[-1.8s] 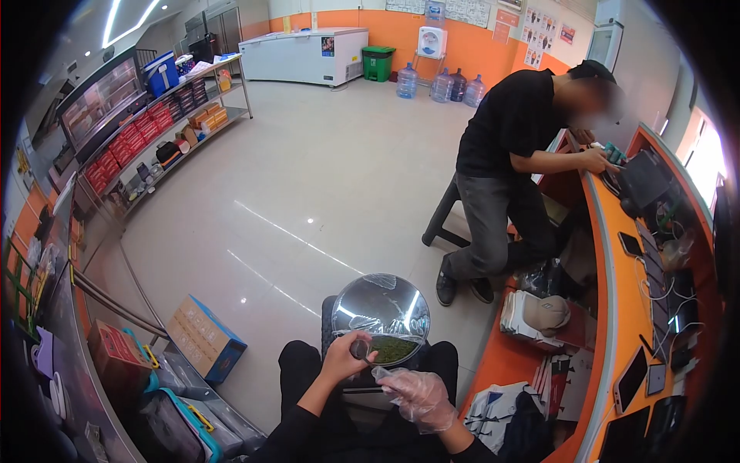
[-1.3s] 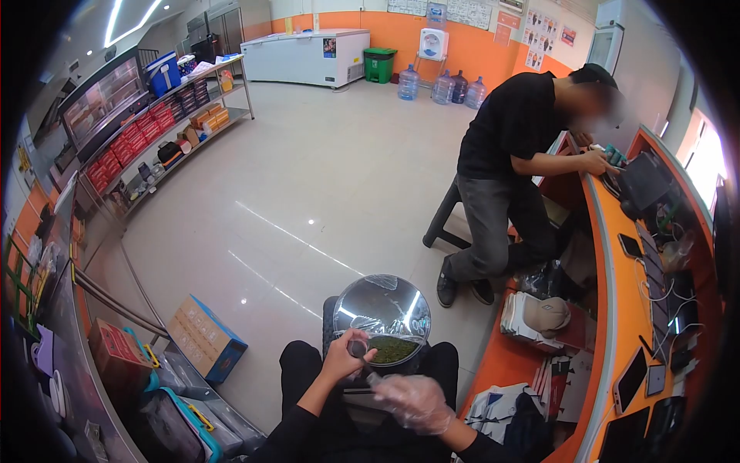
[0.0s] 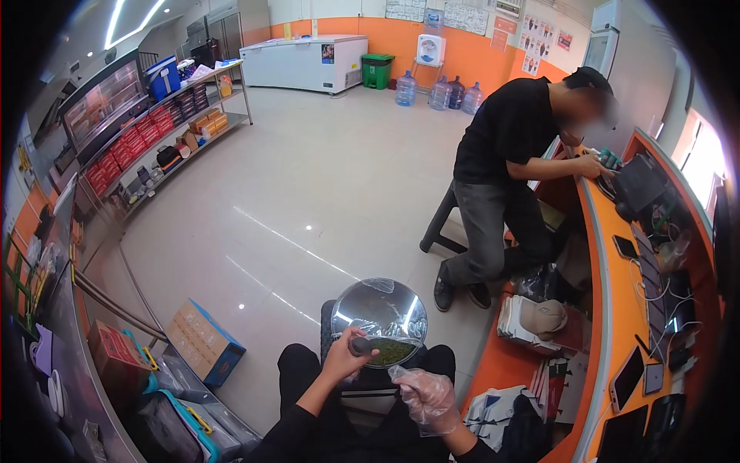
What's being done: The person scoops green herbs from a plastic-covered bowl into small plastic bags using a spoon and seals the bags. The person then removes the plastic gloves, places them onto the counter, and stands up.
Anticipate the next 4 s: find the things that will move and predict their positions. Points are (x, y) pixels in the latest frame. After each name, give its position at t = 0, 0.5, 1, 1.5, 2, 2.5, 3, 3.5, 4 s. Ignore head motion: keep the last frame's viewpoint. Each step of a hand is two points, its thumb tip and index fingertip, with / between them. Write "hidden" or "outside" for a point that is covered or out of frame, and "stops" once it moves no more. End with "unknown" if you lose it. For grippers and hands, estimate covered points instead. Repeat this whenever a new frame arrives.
dark spoon: (383, 363) (407, 356) (403, 349) (400, 343) stops
small clear zip bag: (360, 347) (339, 354) (363, 379) (368, 388) (366, 394) (362, 400) (348, 413) (296, 417) (120, 432)
left hand: (377, 352)/(362, 334) (357, 359)/(341, 341) (360, 386)/(352, 369) (353, 385)/(355, 382) (354, 391)/(354, 390) (351, 396)/(349, 393) (349, 411)/(347, 404) (290, 410)/(283, 412) (113, 425)/(114, 422)
right hand: (401, 387)/(398, 382) (443, 361)/(432, 360) (380, 388)/(396, 365) (386, 386)/(386, 386) (386, 393)/(387, 391) (378, 402)/(372, 399) (360, 416)/(354, 407) (314, 423)/(306, 417) (274, 431)/(257, 405)

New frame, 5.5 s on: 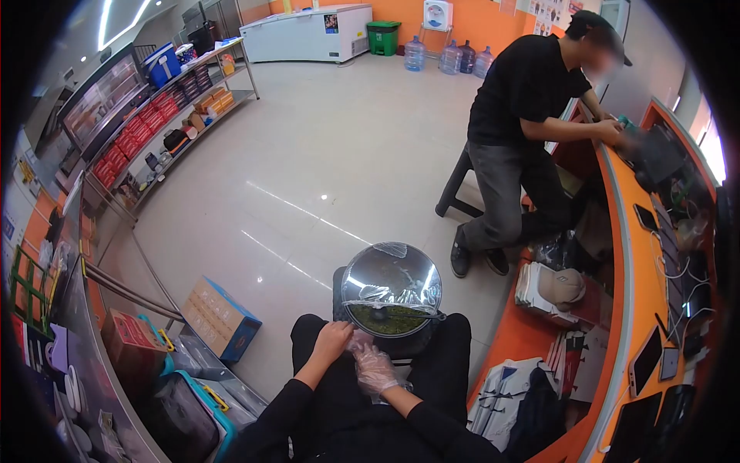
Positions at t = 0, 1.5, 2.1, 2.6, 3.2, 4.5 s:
small clear zip bag: hidden hidden hidden (348, 335) (321, 339) (352, 374)
left hand: (353, 334)/(352, 333) (352, 335)/(351, 330) (354, 335)/(351, 331) (338, 326)/(335, 324) (306, 339)/(309, 335) (358, 374)/(353, 375)
right hand: (360, 363)/(356, 349) (356, 360)/(352, 346) (356, 359)/(349, 344) (358, 349)/(354, 335) (355, 368)/(355, 360) (354, 378)/(356, 367)

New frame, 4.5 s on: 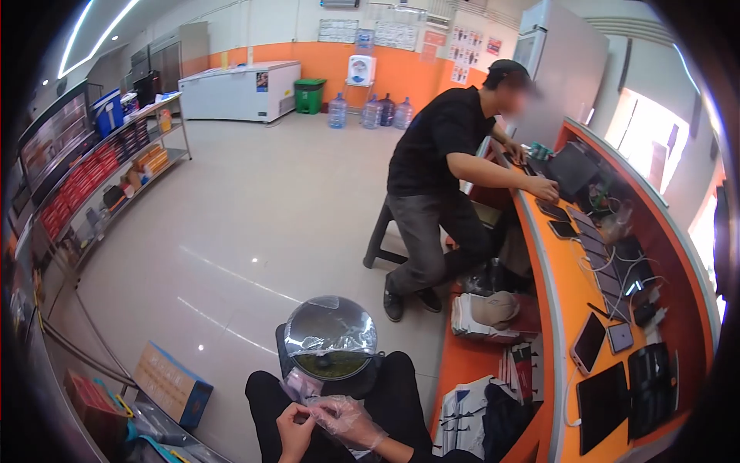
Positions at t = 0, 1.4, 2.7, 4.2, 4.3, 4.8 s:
dark spoon: (353, 353) (354, 352) (344, 367) (348, 369) stops
small clear zip bag: (310, 412) (320, 410) (298, 390) (297, 383) stops
left hand: (316, 413)/(311, 414) (337, 414)/(321, 395) (314, 397)/(292, 370) (312, 390)/(294, 362) stops
right hand: (313, 413)/(313, 405) (376, 354)/(382, 357) (373, 356)/(363, 360) (382, 360)/(371, 363) (383, 361)/(372, 364) (388, 360)/(377, 363)

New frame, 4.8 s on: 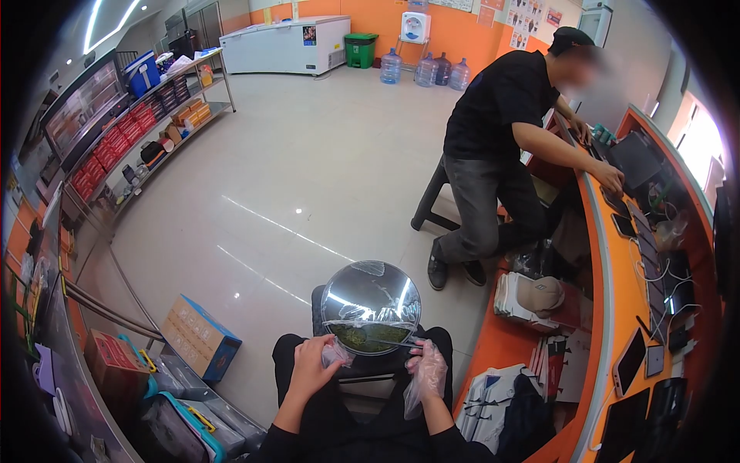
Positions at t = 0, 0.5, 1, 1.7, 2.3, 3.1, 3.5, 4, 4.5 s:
dark spoon: (387, 341) (400, 341) (394, 333) (375, 349) (375, 351) (376, 350) (387, 336) (373, 348) (360, 338)
small clear zip bag: (331, 354) (348, 339) (360, 332) (355, 330) (355, 330) (355, 328) (349, 332) (290, 360) (263, 382)
left hand: (342, 364)/(332, 336) (356, 351)/(353, 322) (372, 345)/(365, 308) (369, 335)/(357, 310) (369, 335)/(357, 311) (369, 335)/(356, 310) (366, 335)/(350, 310) (308, 361)/(285, 342) (275, 378)/(255, 365)
right hand: (429, 341)/(416, 342) (445, 337)/(433, 339) (434, 333)/(420, 334) (393, 372)/(387, 364) (391, 378)/(384, 367) (398, 374)/(392, 368) (437, 351)/(422, 348) (383, 357)/(379, 351) (365, 339)/(363, 336)

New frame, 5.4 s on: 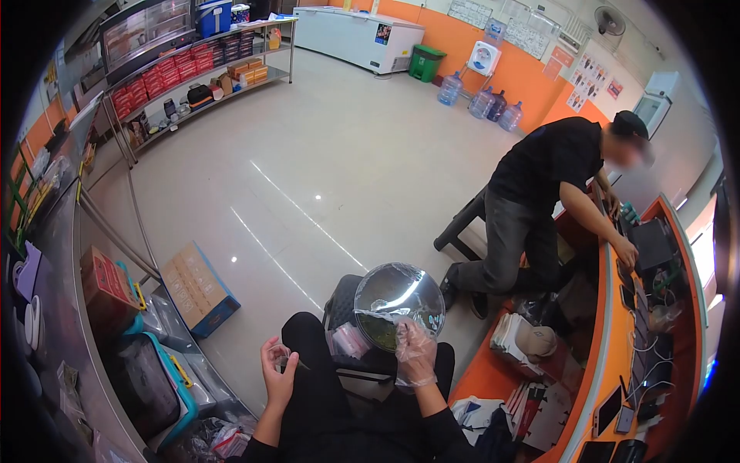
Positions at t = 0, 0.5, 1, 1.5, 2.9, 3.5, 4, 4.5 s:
right hand: (401, 327)/(400, 325) (397, 336)/(394, 329) (393, 337)/(391, 332) (389, 337)/(386, 331) (387, 339)/(384, 333) (399, 336)/(394, 332) (408, 349)/(406, 341) (400, 350)/(397, 342)

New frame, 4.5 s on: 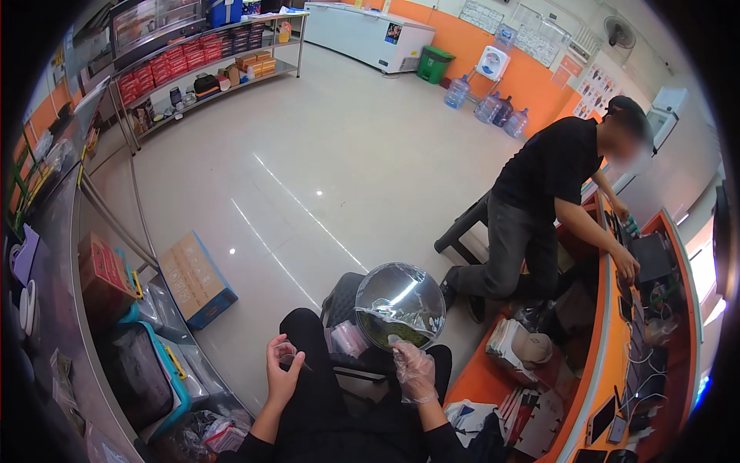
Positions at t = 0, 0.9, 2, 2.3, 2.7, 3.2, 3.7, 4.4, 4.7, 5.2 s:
dark spoon: (390, 337) (385, 338) (418, 336) (422, 338) (422, 338) (422, 338) (422, 338) hidden hidden hidden
small clear zip bag: hidden (292, 358) (316, 358) (375, 372) (404, 395) (407, 407) (411, 411) (390, 421) (345, 424) (187, 383)
right hand: (400, 351)/(398, 343) (394, 352)/(393, 347) (429, 352)/(433, 351) (397, 390)/(407, 372) (421, 398)/(416, 394) (433, 415)/(428, 411) (432, 416)/(431, 414) (408, 423)/(407, 410) (367, 416)/(366, 402) (312, 434)/(305, 417)

